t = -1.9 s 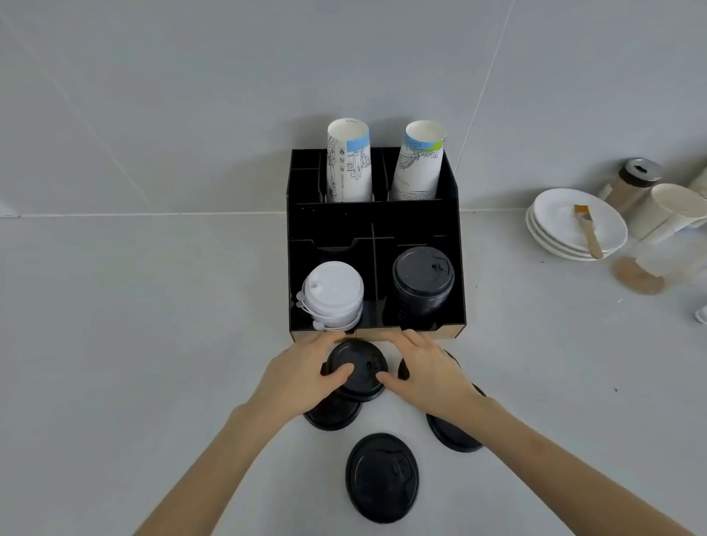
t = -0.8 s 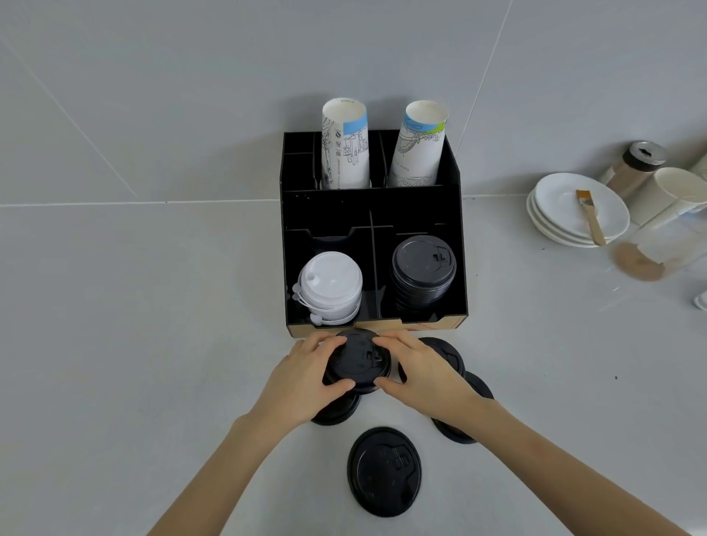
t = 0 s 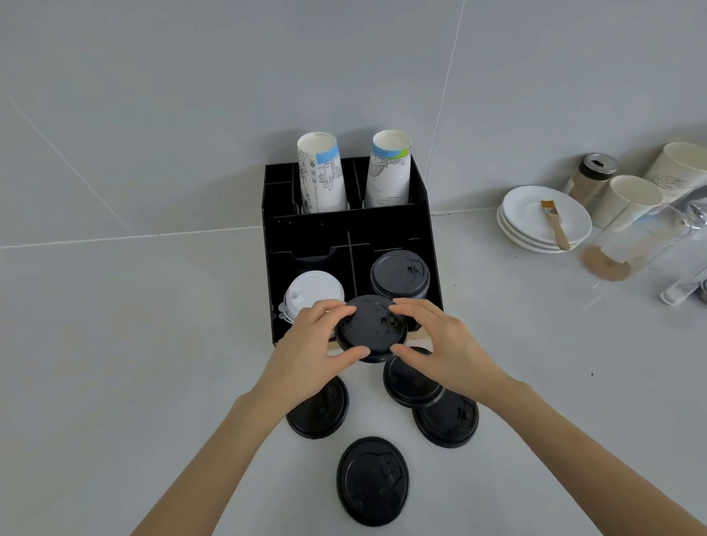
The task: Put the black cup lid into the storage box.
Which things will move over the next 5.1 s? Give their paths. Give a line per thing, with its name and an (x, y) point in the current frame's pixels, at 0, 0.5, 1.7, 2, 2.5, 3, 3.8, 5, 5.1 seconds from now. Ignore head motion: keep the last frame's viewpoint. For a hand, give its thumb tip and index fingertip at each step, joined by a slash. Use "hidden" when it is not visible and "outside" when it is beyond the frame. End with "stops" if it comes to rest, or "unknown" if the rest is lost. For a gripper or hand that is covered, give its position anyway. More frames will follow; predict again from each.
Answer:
black cup lid: (371, 327) (404, 275) (401, 274) (402, 272) (402, 273) (402, 273) (402, 273) hidden hidden
black cup lid: (413, 378) (413, 378) (413, 378) (413, 378) (413, 378) (418, 373) (417, 354) (404, 269) (402, 269)
left hand: (370, 341)/(358, 297) (401, 289)/(388, 253) (396, 289)/(386, 257) (392, 299)/(392, 271) (405, 373)/(401, 338) (412, 391)/(405, 352) (414, 372)/(405, 331) (402, 288)/(389, 256) (400, 290)/(388, 259)
right hand: (392, 341)/(388, 301) (423, 290)/(416, 260) (422, 289)/(416, 258) (431, 304)/(424, 272) (436, 366)/(429, 331) (432, 386)/(427, 349) (436, 369)/(429, 330) (419, 283)/(415, 252) (418, 284)/(413, 253)

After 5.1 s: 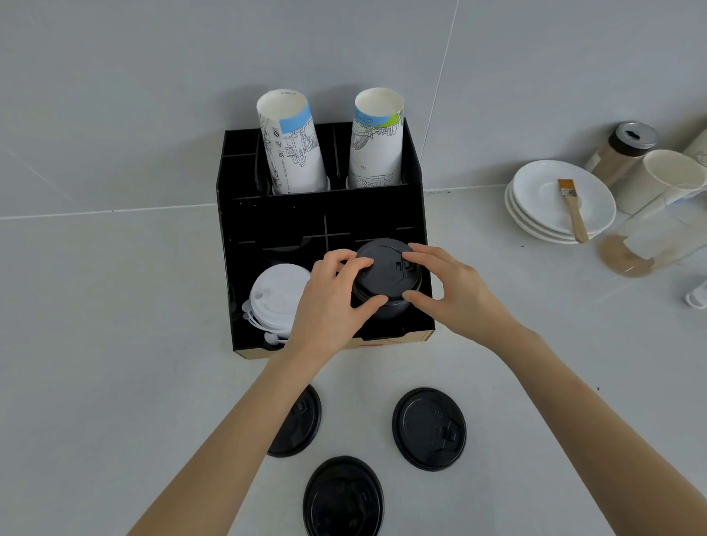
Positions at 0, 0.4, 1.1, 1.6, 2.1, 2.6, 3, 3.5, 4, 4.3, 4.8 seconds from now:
black cup lid: (429, 429) (429, 429) (429, 429) (429, 429) (427, 429) (418, 405) (405, 349) (391, 272) (384, 264) (385, 265) (388, 271)
left hand: (383, 295)/(369, 255) (379, 294)/(368, 256) (387, 354)/(387, 315) (423, 434)/(417, 384) (422, 453)/(419, 396) (412, 428)/(409, 372) (396, 377)/(391, 321) (379, 297)/(372, 249) (372, 284)/(363, 243) (376, 285)/(367, 244) (377, 291)/(368, 252)
right hand: (405, 288)/(401, 249) (402, 289)/(400, 249) (440, 363)/(435, 318) (451, 439)/(447, 389) (445, 458)/(440, 402) (438, 433)/(435, 377) (428, 379)/(421, 323) (414, 296)/(406, 245) (402, 285)/(396, 238) (406, 284)/(402, 244) (407, 289)/(403, 248)

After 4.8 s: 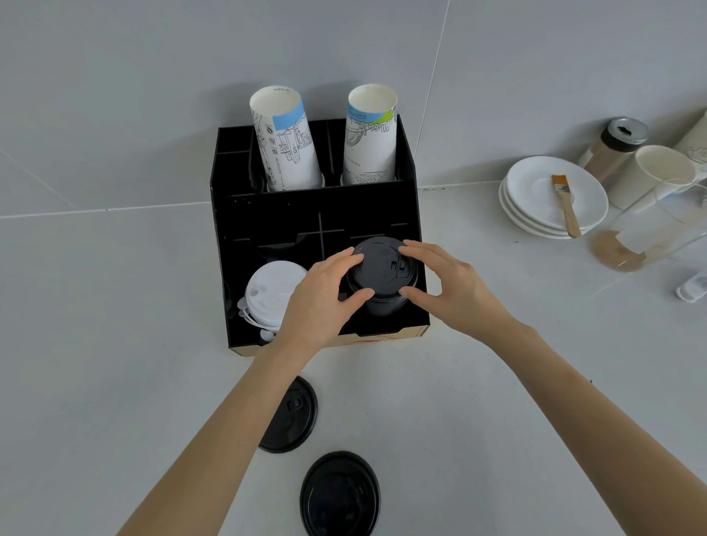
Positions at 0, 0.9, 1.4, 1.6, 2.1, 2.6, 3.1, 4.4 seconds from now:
black cup lid: (339, 497) (339, 497) (339, 497) (339, 497) (341, 497) (348, 469) (361, 398) (386, 261)
left hand: (372, 286)/(363, 247) (330, 363)/(327, 316) (318, 470)/(315, 418) (322, 501)/(315, 440) outside/(323, 461) (334, 503)/(330, 434) (344, 425)/(343, 367) (384, 282)/(373, 226)
right hand: (401, 284)/(398, 244) (399, 357)/(396, 305) (374, 483)/(367, 423) (361, 511)/(351, 447) (361, 525)/(345, 462) (371, 498)/(355, 438) (385, 428)/(376, 373) (396, 284)/(405, 247)

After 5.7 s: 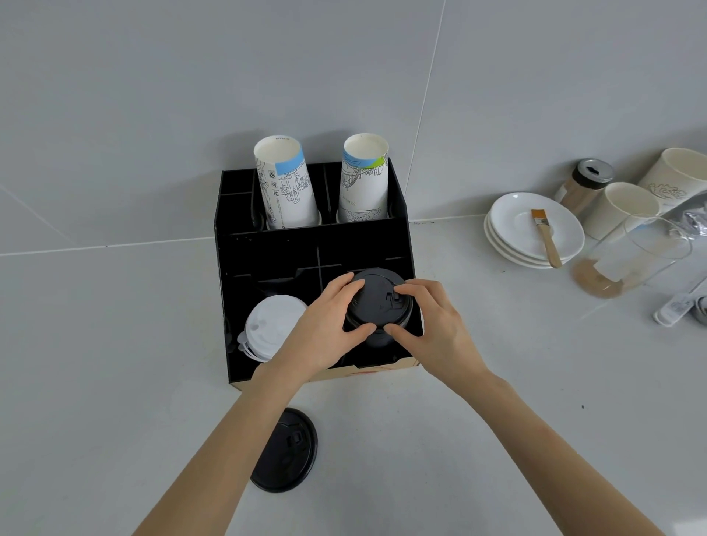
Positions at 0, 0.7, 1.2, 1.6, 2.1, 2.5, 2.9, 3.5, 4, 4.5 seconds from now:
black cup lid: (283, 450) (283, 450) (283, 450) (280, 450) (282, 448) (297, 430) (319, 384) (370, 308) (380, 296) (377, 296)
left hand: (375, 318)/(363, 270) (308, 360)/(304, 315) (266, 448)/(256, 396) (276, 475)/(257, 410) (277, 482)/(264, 416) (290, 455)/(275, 397) (307, 418)/(296, 361) (356, 334)/(350, 287) (371, 315)/(366, 271) (367, 315)/(362, 273)
right hand: (387, 322)/(395, 285) (350, 365)/(343, 326) (296, 450)/(286, 398) (292, 465)/(278, 410) (291, 471)/(279, 414) (306, 455)/(301, 398) (330, 418)/(328, 358) (378, 339)/(384, 290) (384, 322)/(396, 281) (378, 322)/(392, 282)

